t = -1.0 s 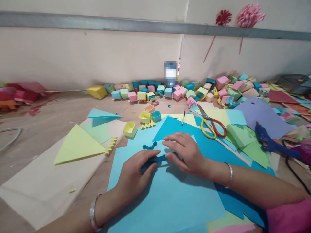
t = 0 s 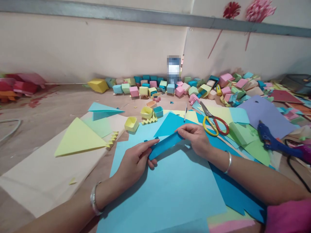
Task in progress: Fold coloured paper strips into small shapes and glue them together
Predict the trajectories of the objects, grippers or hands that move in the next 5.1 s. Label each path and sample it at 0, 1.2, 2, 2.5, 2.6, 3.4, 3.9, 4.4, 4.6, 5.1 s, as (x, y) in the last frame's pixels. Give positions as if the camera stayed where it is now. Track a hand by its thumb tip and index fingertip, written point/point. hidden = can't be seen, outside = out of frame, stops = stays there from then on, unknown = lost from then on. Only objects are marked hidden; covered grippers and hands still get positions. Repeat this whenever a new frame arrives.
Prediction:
long folded blue paper strip: (166, 144) (164, 147) (161, 150) (162, 146) stops
left hand: (151, 149)/(160, 142) (153, 153)/(157, 147) (153, 156)/(156, 150) (154, 158)/(151, 163) (153, 157)/(150, 163) (153, 156)/(148, 161) (153, 156)/(146, 162) (153, 156)/(146, 163) (153, 157)/(146, 163) (147, 162)/(150, 165)
right hand: (177, 130)/(175, 133) (175, 141)/(170, 142) (171, 147)/(169, 148) (171, 148)/(175, 149) (171, 148)/(176, 148) (173, 146)/(177, 146) (173, 146)/(179, 143) (179, 144)/(181, 145) (181, 144)/(182, 148) (179, 152)/(180, 156)

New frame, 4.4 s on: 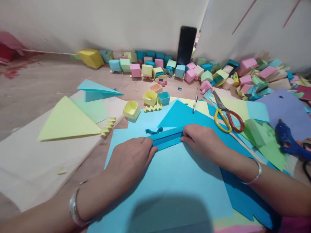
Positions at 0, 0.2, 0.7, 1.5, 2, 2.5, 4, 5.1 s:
long folded blue paper strip: (167, 138) (167, 139) (166, 139) (164, 140) (164, 141) (164, 142) (160, 163) (165, 155)
left hand: (156, 150)/(147, 157) (156, 151)/(147, 157) (148, 155)/(151, 159) (159, 158)/(165, 153) (138, 171)/(147, 164) (138, 173)/(144, 172) (160, 156)/(163, 152) (152, 163)/(145, 170)
right hand: (184, 137)/(187, 138) (188, 138)/(188, 142) (185, 148)/(185, 151) (191, 155)/(189, 159) (191, 154)/(189, 157) (195, 141)/(191, 143) (179, 157)/(175, 158) (177, 155)/(186, 155)

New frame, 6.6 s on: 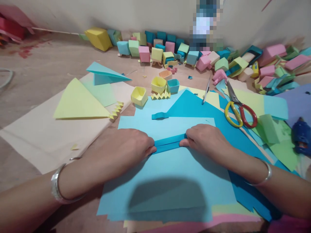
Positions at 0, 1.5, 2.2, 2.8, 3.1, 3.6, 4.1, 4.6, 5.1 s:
long folded blue paper strip: (168, 144) (171, 142) (168, 144) (159, 150) (160, 151) (164, 147) stops
left hand: (153, 149)/(140, 153) (157, 150)/(163, 156) (149, 148)/(138, 153) (147, 149)/(142, 150) (149, 146)/(146, 149) (143, 152)/(143, 156) (144, 155)/(142, 161) (148, 153)/(139, 159) (147, 151)/(137, 154)
right hand: (181, 142)/(192, 142) (189, 155)/(183, 151) (185, 157)/(175, 147) (177, 154)/(171, 152) (176, 153)/(172, 152) (178, 151)/(177, 154) (180, 152)/(181, 159) (178, 151)/(184, 156) (179, 149)/(183, 150)

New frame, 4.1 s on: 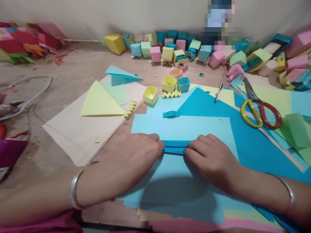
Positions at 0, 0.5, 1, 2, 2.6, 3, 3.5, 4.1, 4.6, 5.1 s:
long folded blue paper strip: (175, 147) (174, 145) (174, 146) (177, 146) (178, 143) (185, 142) (186, 138) (183, 135) stops
left hand: (155, 150)/(153, 156) (159, 149)/(150, 154) (158, 147)/(148, 149) (170, 176)/(160, 161) (168, 164)/(161, 172) (167, 147)/(169, 151) (170, 139)/(171, 144) (173, 137)/(170, 137) (172, 142)/(172, 139) (177, 142)/(169, 144)
right hand: (190, 150)/(191, 157) (189, 148)/(195, 154) (189, 147)/(193, 148) (197, 160)/(193, 159) (202, 157)/(200, 158) (207, 153)/(203, 161) (207, 144)/(203, 151) (193, 138)/(194, 138) (193, 140)/(193, 140) (196, 134)/(194, 140)

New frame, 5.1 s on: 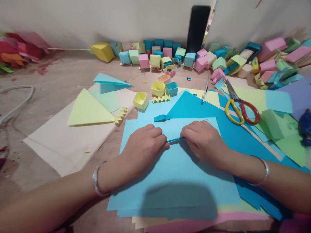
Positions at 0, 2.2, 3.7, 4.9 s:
long folded blue paper strip: (174, 140) (170, 114) (164, 129) (173, 136)
right hand: (186, 135)/(185, 142) (186, 128)/(180, 134) (187, 144)/(175, 145) (182, 143)/(180, 144)

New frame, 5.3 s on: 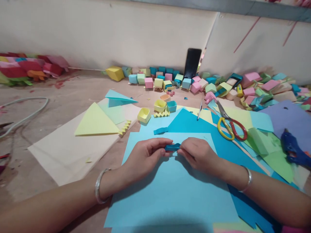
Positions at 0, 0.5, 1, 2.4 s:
long folded blue paper strip: (173, 148) (173, 155) (173, 150) (177, 153)
left hand: (171, 150)/(175, 144) (168, 154)/(174, 152) (168, 147)/(171, 147) (169, 155)/(175, 151)
right hand: (179, 152)/(184, 157) (179, 167)/(179, 163) (179, 154)/(179, 155) (186, 151)/(183, 155)

